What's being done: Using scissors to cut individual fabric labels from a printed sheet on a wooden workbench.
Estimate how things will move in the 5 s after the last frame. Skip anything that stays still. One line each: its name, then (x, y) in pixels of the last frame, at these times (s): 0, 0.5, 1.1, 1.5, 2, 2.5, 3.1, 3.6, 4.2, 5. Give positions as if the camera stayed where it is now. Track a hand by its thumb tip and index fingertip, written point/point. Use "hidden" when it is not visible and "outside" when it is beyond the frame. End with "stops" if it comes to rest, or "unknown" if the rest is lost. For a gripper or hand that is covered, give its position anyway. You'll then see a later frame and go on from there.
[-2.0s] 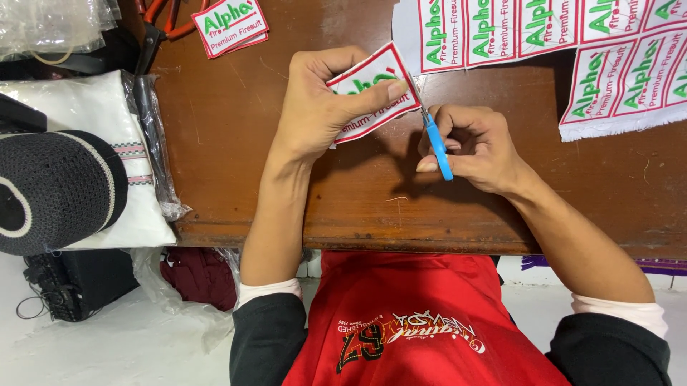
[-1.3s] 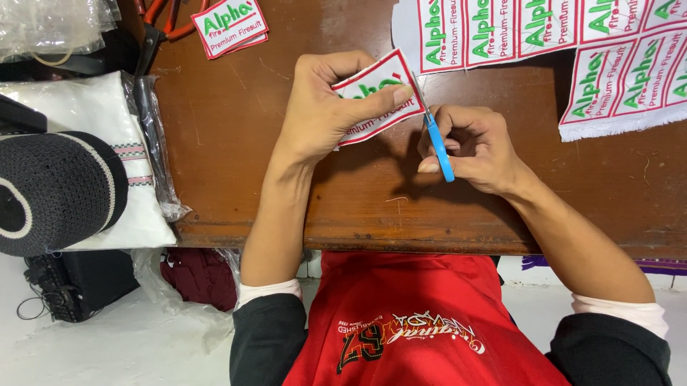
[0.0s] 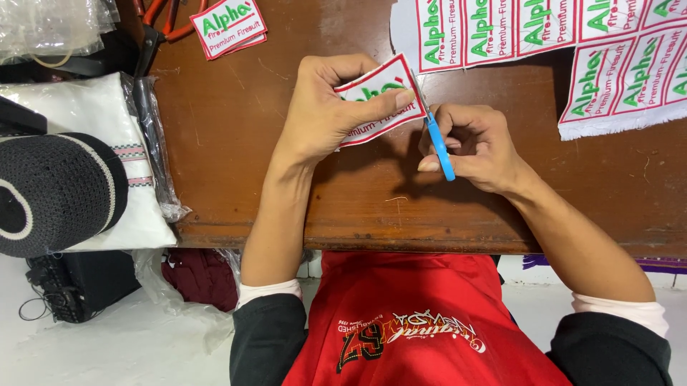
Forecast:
white embroidered Alpha label with red border: (372, 101) (372, 101) (375, 103) (376, 102) (376, 102) (376, 102) (377, 105) (379, 108) (383, 114) (385, 114)
left hand: (411, 94)/(386, 106) (410, 94)/(386, 105) (413, 99)/(388, 108) (410, 85)/(397, 86) (412, 86)/(395, 92) (411, 84)/(397, 90) (412, 86)/(402, 89) (415, 92)/(406, 93) (417, 90)/(408, 97) (419, 91)/(410, 99)

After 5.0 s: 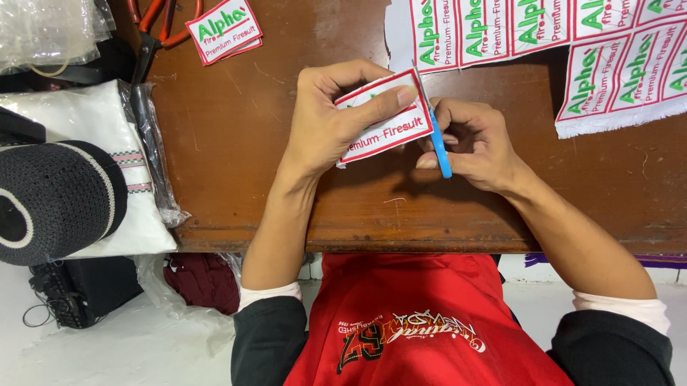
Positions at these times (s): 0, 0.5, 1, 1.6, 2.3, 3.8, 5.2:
white embroidered Alpha label with red border: (379, 117) (379, 114) (379, 114) (380, 118) (382, 119) (379, 102) (415, 102)
small blue-handled scissors: (434, 128) (434, 127) (434, 124) (435, 127) (435, 126) (505, 45) (488, 110)
left hand: (412, 93)/(404, 101) (408, 84)/(400, 83) (408, 82)/(401, 79) (409, 88)/(404, 84) (413, 90)/(405, 88) (406, 74)/(406, 66) (331, 7)/(390, 38)
right hand: (418, 165)/(449, 150) (417, 161)/(446, 148) (416, 160)/(447, 148) (417, 163)/(451, 149) (417, 160)/(452, 149) (468, 86)/(498, 73) (476, 117)/(504, 122)

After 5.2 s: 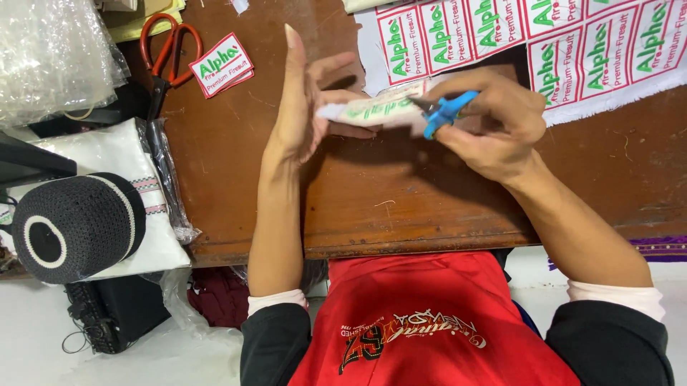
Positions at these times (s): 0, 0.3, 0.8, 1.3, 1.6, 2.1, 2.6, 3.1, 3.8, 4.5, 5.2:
white embroidered Alpha label with red border: (376, 110) (353, 143) (314, 119) (301, 120) (311, 126) (334, 126) stops
small blue-handled scissors: (439, 110) (402, 152) (394, 103) (386, 144) (397, 144) (407, 147) stops
left hand: (287, 40)/(356, 58) (341, 104)/(376, 96) (338, 95)/(338, 100) (334, 111)/(321, 103) (343, 116)/(333, 108) (368, 116)/(344, 116) (370, 122)/(341, 120) stops
right hand: (429, 117)/(455, 119) (400, 153)/(432, 156) (393, 143)/(393, 124) (386, 183)/(391, 169) (393, 183)/(402, 172) (403, 186)/(425, 173) stops

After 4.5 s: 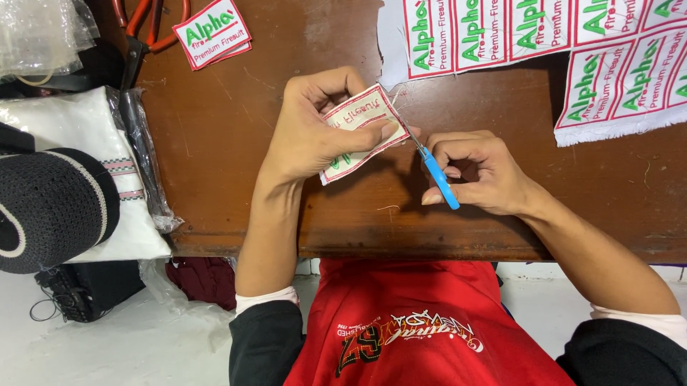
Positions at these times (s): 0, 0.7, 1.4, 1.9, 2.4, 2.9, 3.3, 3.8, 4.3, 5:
left hand: (400, 130)/(364, 124) (398, 130)/(361, 123) (397, 121)/(375, 131) (398, 121)/(372, 137) (398, 121)/(383, 132) (398, 121)/(384, 131) (398, 120)/(378, 133) (397, 119)/(382, 131) (398, 121)/(387, 130) (400, 122)/(389, 130)

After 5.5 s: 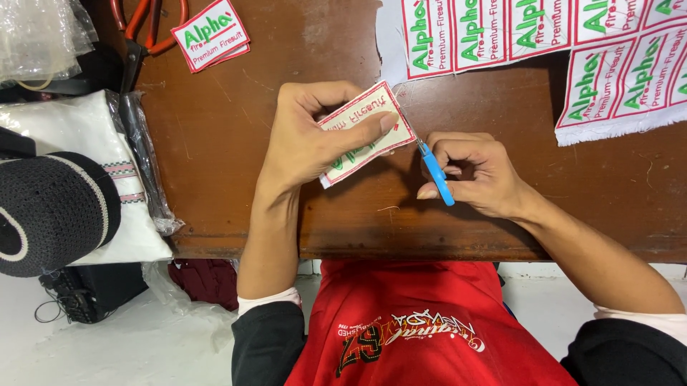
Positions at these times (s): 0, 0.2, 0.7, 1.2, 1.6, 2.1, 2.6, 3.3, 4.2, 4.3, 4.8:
left hand: (395, 117)/(377, 130) (399, 120)/(388, 125) (402, 123)/(394, 129) (401, 123)/(393, 130) (404, 127)/(396, 133) stops

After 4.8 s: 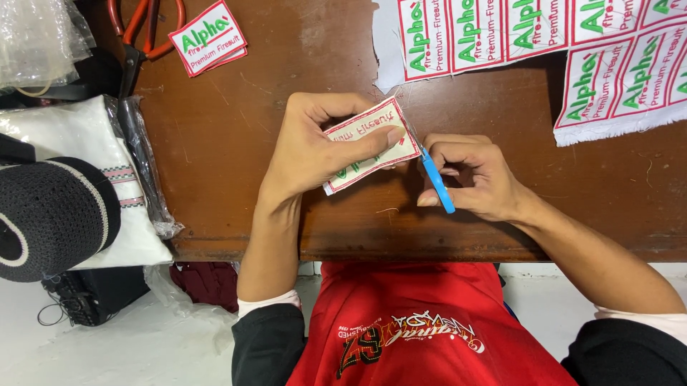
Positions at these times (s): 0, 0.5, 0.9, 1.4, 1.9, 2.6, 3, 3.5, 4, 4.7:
left hand: (400, 131)/(392, 138) (401, 126)/(390, 136) (397, 124)/(388, 133) (399, 125)/(387, 134) (399, 128)/(388, 136) (399, 125)/(388, 134) (400, 125)/(388, 134) (395, 121)/(389, 123) (401, 125)/(392, 132) (399, 125)/(391, 131)

